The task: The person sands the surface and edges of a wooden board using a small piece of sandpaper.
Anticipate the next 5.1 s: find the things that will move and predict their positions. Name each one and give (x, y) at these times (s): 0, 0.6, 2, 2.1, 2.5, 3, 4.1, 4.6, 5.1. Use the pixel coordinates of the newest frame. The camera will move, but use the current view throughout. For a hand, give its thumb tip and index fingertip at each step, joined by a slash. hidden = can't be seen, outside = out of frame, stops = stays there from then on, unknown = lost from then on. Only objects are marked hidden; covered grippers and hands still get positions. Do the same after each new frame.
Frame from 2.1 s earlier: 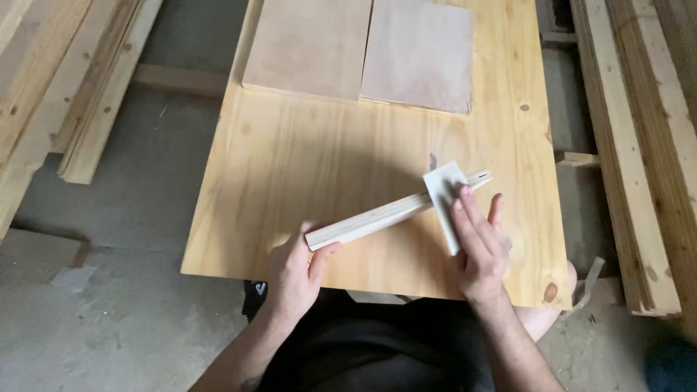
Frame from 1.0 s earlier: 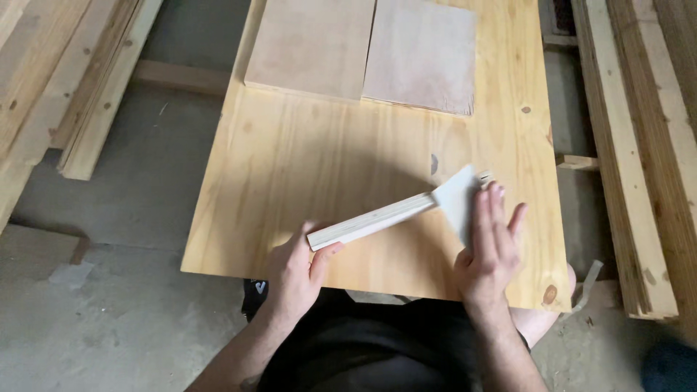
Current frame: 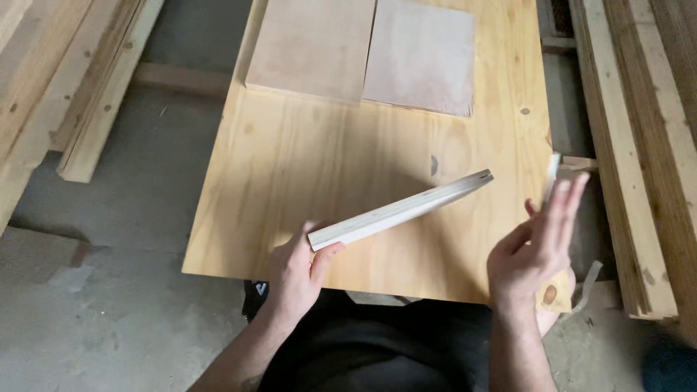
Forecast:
small folded sandpaper: (550, 185) (488, 195) (532, 215) (504, 222) (522, 209) (497, 225) (497, 223) (486, 224) (498, 217)
right hand: (547, 220)/(558, 186) (498, 207)/(491, 168) (547, 207)/(565, 188) (519, 211)/(530, 196) (534, 189)/(536, 176) (503, 191)/(503, 190) (503, 194)/(504, 192) (498, 191)/(500, 189) (497, 191)/(499, 190)

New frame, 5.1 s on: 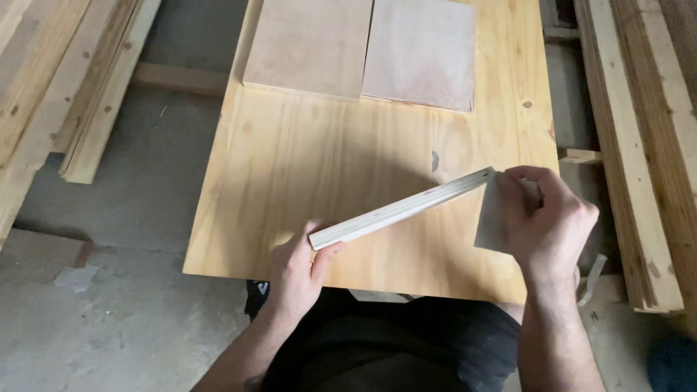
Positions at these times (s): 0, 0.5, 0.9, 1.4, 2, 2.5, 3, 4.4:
small folded sandpaper: (501, 212) (587, 190) (409, 213) (583, 166) (520, 167) (517, 176) (513, 174) (511, 176)
right hand: (500, 185)/(502, 184) (620, 187)/(622, 167) (405, 237)/(400, 237) (600, 170)/(624, 167) (540, 152)/(515, 158) (541, 158)/(515, 169) (544, 157)/(511, 168) (522, 161)/(505, 171)

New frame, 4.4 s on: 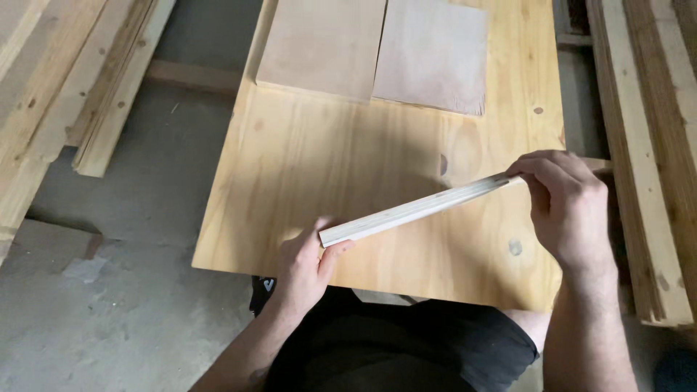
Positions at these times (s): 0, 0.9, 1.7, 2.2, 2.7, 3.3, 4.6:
narrow plywood board: (414, 211) (412, 209) (412, 208) (408, 209) (406, 206) (400, 225) (378, 213)
small folded sandpaper: (518, 177) (519, 173) (522, 170) (536, 169) (531, 168) (552, 220) (444, 219)
left hand: (345, 236)/(342, 222) (346, 234)/(339, 222) (346, 234)/(337, 223) (341, 233)/(338, 225) (347, 235)/(333, 221) (318, 224)/(347, 216) (325, 253)/(320, 171)
right hand: (531, 162)/(513, 172) (534, 161)/(519, 163) (537, 159)/(521, 165) (513, 175)/(548, 124) (536, 163)/(524, 170) (564, 211)/(554, 205) (415, 271)/(417, 223)

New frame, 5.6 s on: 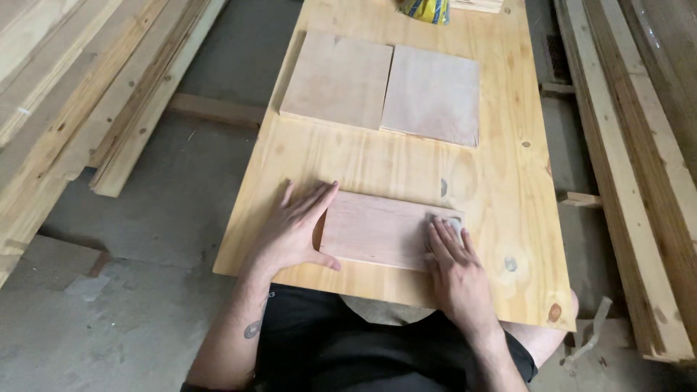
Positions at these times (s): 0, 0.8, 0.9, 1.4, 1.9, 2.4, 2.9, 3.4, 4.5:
small folded sandpaper: (449, 232) (370, 230) (366, 212) (357, 206) (382, 219) (372, 248) (350, 237) (367, 220) (427, 224)
left hand: (340, 274)/(334, 184) (338, 277)/(336, 177) (341, 279)/(335, 176) (337, 268)/(327, 170) (342, 274)/(329, 171) (344, 271)/(331, 176) (333, 255)/(331, 177) (344, 275)/(332, 178) (344, 276)/(334, 179)
right hand: (428, 256)/(427, 224) (352, 263)/(351, 231) (352, 241)/(350, 211) (338, 235)/(334, 203) (367, 249)/(361, 220) (368, 281)/(352, 248) (346, 274)/(332, 241) (357, 252)/(351, 218) (412, 252)/(407, 220)

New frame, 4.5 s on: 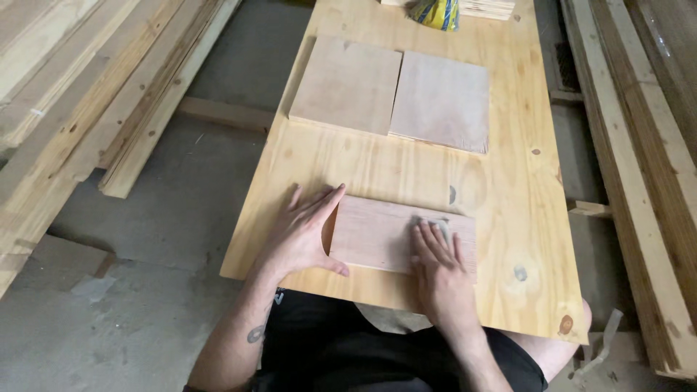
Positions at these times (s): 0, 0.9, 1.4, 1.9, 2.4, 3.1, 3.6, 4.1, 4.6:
small folded sandpaper: (433, 232) (404, 260) (406, 255) (403, 246) (410, 216) (380, 235) (419, 225) (460, 239) (458, 262)
right hand: (418, 259)/(414, 227) (398, 298)/(389, 263) (403, 291)/(392, 256) (395, 280)/(390, 246) (403, 248)/(398, 212) (374, 268)/(366, 235) (407, 258)/(406, 221) (441, 264)/(439, 234) (448, 292)/(442, 259)

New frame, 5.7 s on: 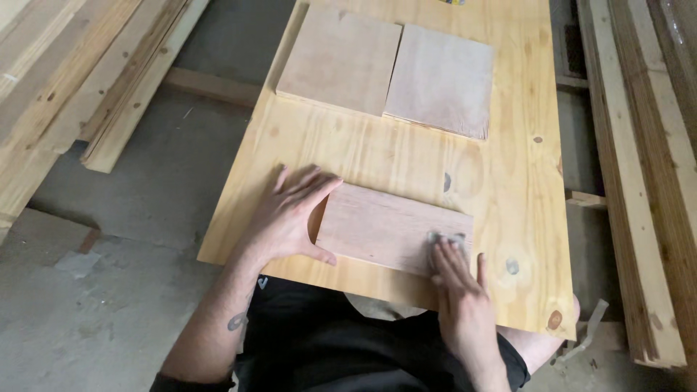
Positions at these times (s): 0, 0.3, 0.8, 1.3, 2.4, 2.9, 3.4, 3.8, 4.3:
small folded sandpaper: (448, 248) (380, 208) (392, 202) (417, 234) (462, 258) (482, 252) (429, 253) (404, 260) (431, 229)
right hand: (435, 279)/(431, 244) (366, 242)/(365, 209) (380, 234)/(377, 199) (408, 264)/(401, 229) (455, 276)/(474, 242) (488, 250)/(484, 238) (415, 301)/(418, 256) (420, 290)/(390, 250) (419, 247)/(416, 219)

